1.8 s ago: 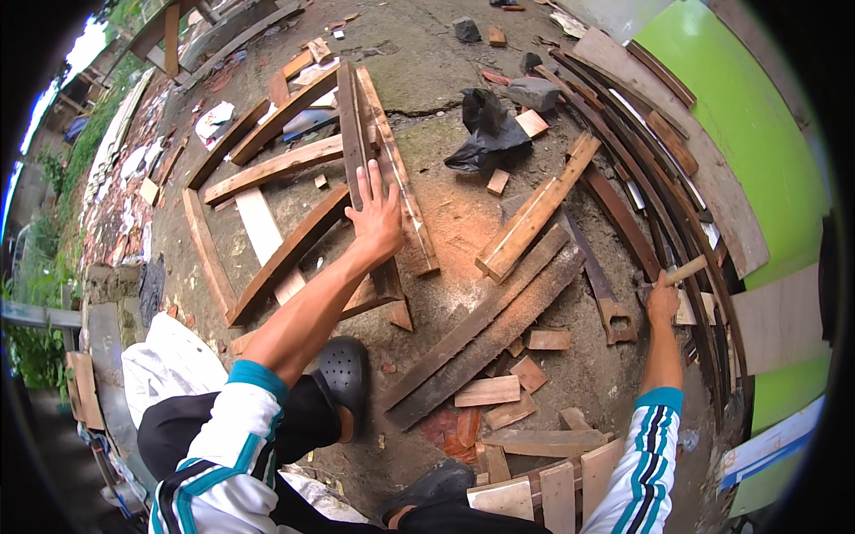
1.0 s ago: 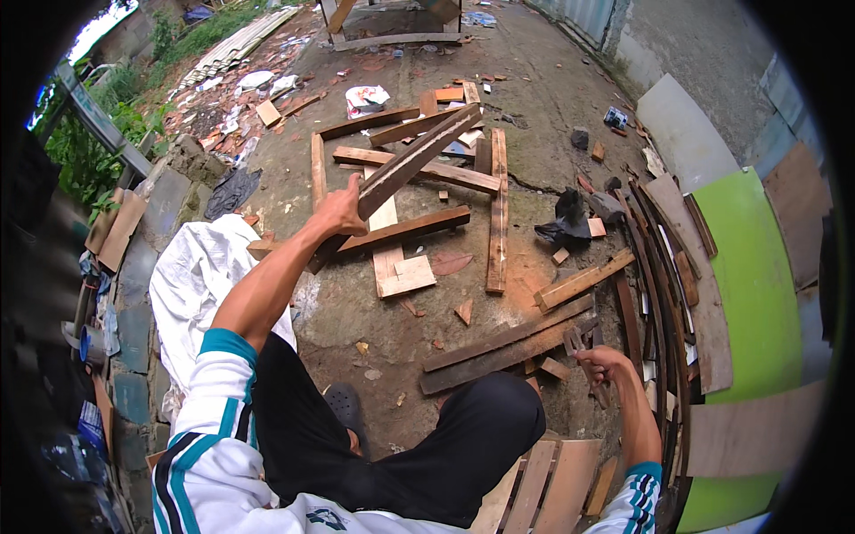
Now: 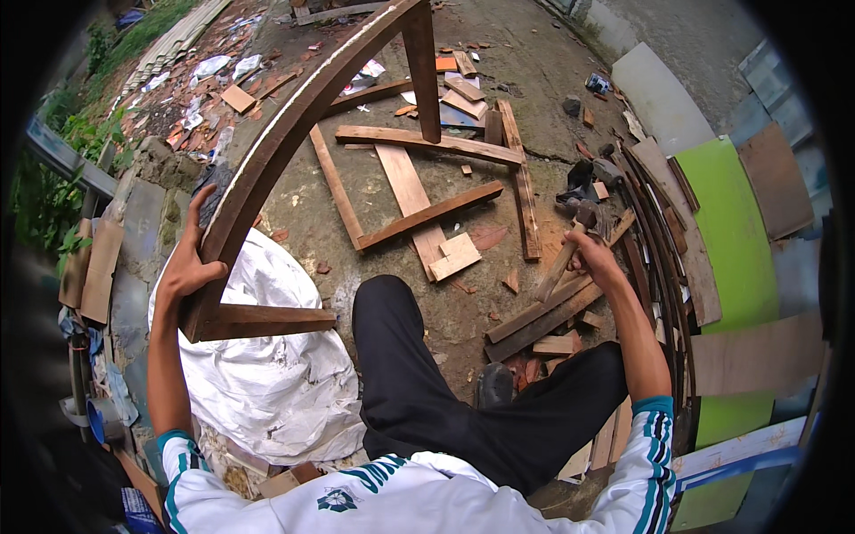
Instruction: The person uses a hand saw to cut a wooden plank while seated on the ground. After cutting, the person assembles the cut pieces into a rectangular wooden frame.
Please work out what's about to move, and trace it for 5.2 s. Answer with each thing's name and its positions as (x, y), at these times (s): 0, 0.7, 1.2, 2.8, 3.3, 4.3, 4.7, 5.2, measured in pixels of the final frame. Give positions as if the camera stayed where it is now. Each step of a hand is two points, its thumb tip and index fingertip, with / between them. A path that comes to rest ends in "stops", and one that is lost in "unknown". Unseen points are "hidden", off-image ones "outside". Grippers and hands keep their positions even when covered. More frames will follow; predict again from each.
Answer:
U-shaped wooden frame with white glue line: (283, 131) (356, 144) (358, 142) (396, 124) (416, 124) (422, 118) stops
claw hammer with wooden handle: (566, 250) (557, 234) (564, 174) (580, 193) (579, 199) (597, 185) (637, 166) (659, 148)
left hand: (223, 268)/(215, 185) (258, 256)/(265, 186) (242, 269)/(203, 249) (248, 227)/(238, 224) (265, 194)/(257, 192) (471, 92)/(434, 99) (465, 93)/(421, 111) (465, 93)/(422, 109)
right hand: (568, 234)/(566, 245) (533, 212)/(531, 222) (532, 138)/(526, 144) (578, 141)/(585, 141) (576, 156)/(583, 159) (561, 151)/(569, 162) (604, 140)/(605, 146) (609, 97)/(613, 118)

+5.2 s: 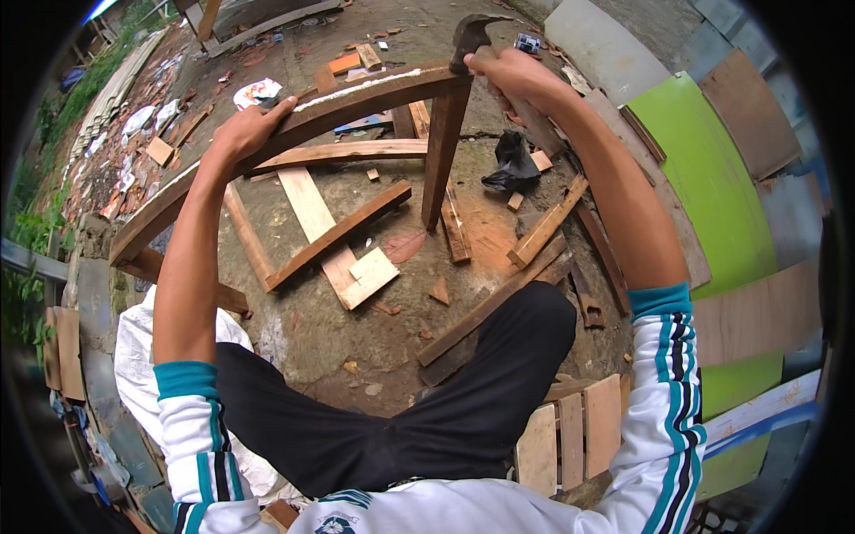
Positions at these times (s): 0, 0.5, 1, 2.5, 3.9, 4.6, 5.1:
U-shaped wooden frame with white glue line: (274, 138) (278, 136) (274, 139) (274, 133) (276, 142) (258, 152) (257, 133)
claw hammer with wooden handle: (504, 77) (503, 84) (494, 63) (488, 272) (480, 277) stops
left hand: (296, 102)/(268, 135) (295, 102)/(267, 136) (296, 103)/(268, 139) (248, 129)/(234, 138) (181, 170)/(167, 161) (156, 263)/(168, 247) (177, 229)/(174, 228)
right hand: (475, 38)/(495, 65) (468, 39)/(488, 65) (456, 47)/(478, 67) (492, 283)/(498, 275) (446, 91)/(464, 62) (474, 91)/(494, 77) (466, 99)/(484, 96)

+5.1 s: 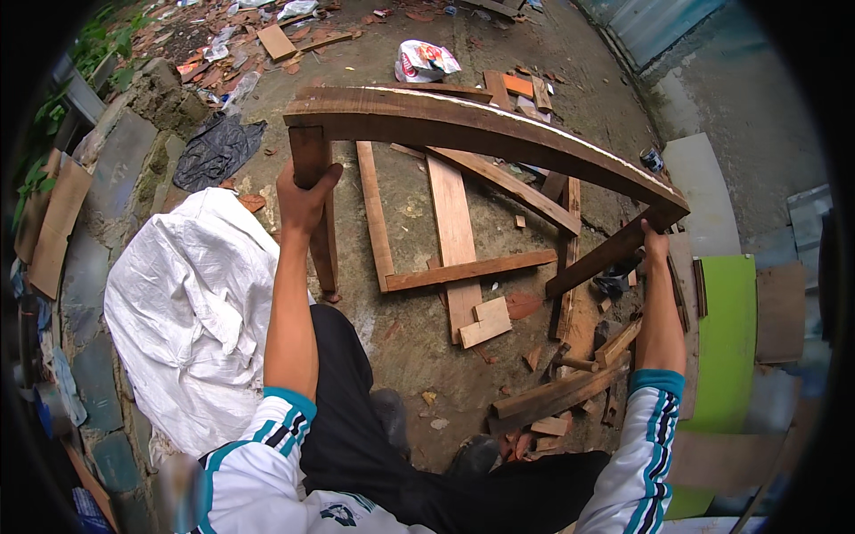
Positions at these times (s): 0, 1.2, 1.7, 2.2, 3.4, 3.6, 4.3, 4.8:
U-shaped wooden frame with white glue line: (501, 133) (332, 49) (344, 183) (339, 180) (366, 172) (366, 173) (362, 165) (361, 164)
left hand: (340, 168)/(327, 159) (270, 219)/(288, 229) (409, 268)/(411, 288) (367, 235)/(346, 236) (380, 231)/(362, 219) (380, 231)/(362, 219) (369, 238)/(346, 225) (368, 239)/(340, 232)
right hand: (642, 221)/(649, 223) (565, 34)/(574, 29) (465, 229)/(469, 217) (477, 274)/(479, 251) (496, 278)/(494, 262) (496, 276)/(494, 262) (488, 277)/(482, 270) (485, 282)/(478, 274)

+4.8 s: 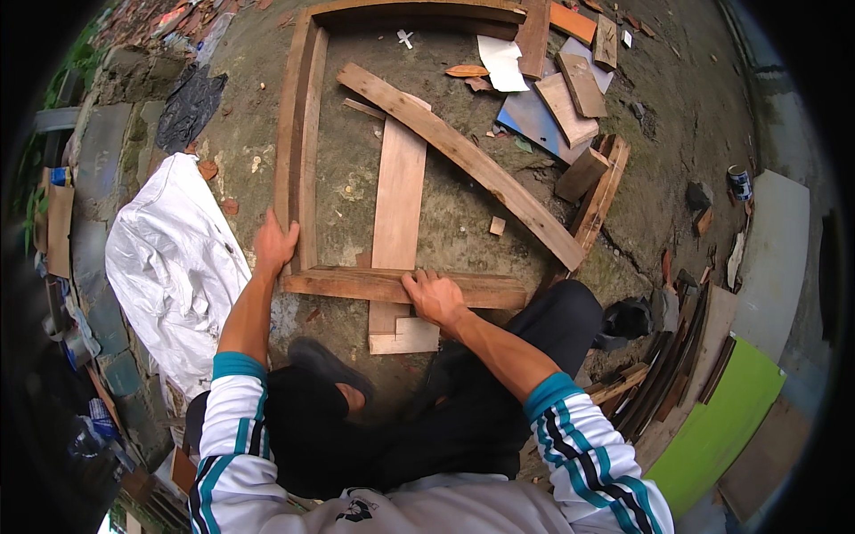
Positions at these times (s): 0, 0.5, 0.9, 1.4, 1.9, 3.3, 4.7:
U-shaped wooden frame with white glue line: (287, 140) (290, 139) (289, 138) (288, 128) (288, 115) (306, 120) (289, 136)
left hand: (295, 223)/(273, 211) (306, 195)/(277, 179) (376, 72)/(356, 60) (457, 20)/outside (464, 29)/(455, 15) (453, 32)/(442, 19) (450, 34)/(449, 14)
right hand: (416, 294)/(411, 282) (408, 287)/(410, 279) (405, 294)/(405, 284) (385, 311)/(409, 288) (387, 306)/(415, 293) (402, 290)/(412, 295) (481, 192)/(495, 179)

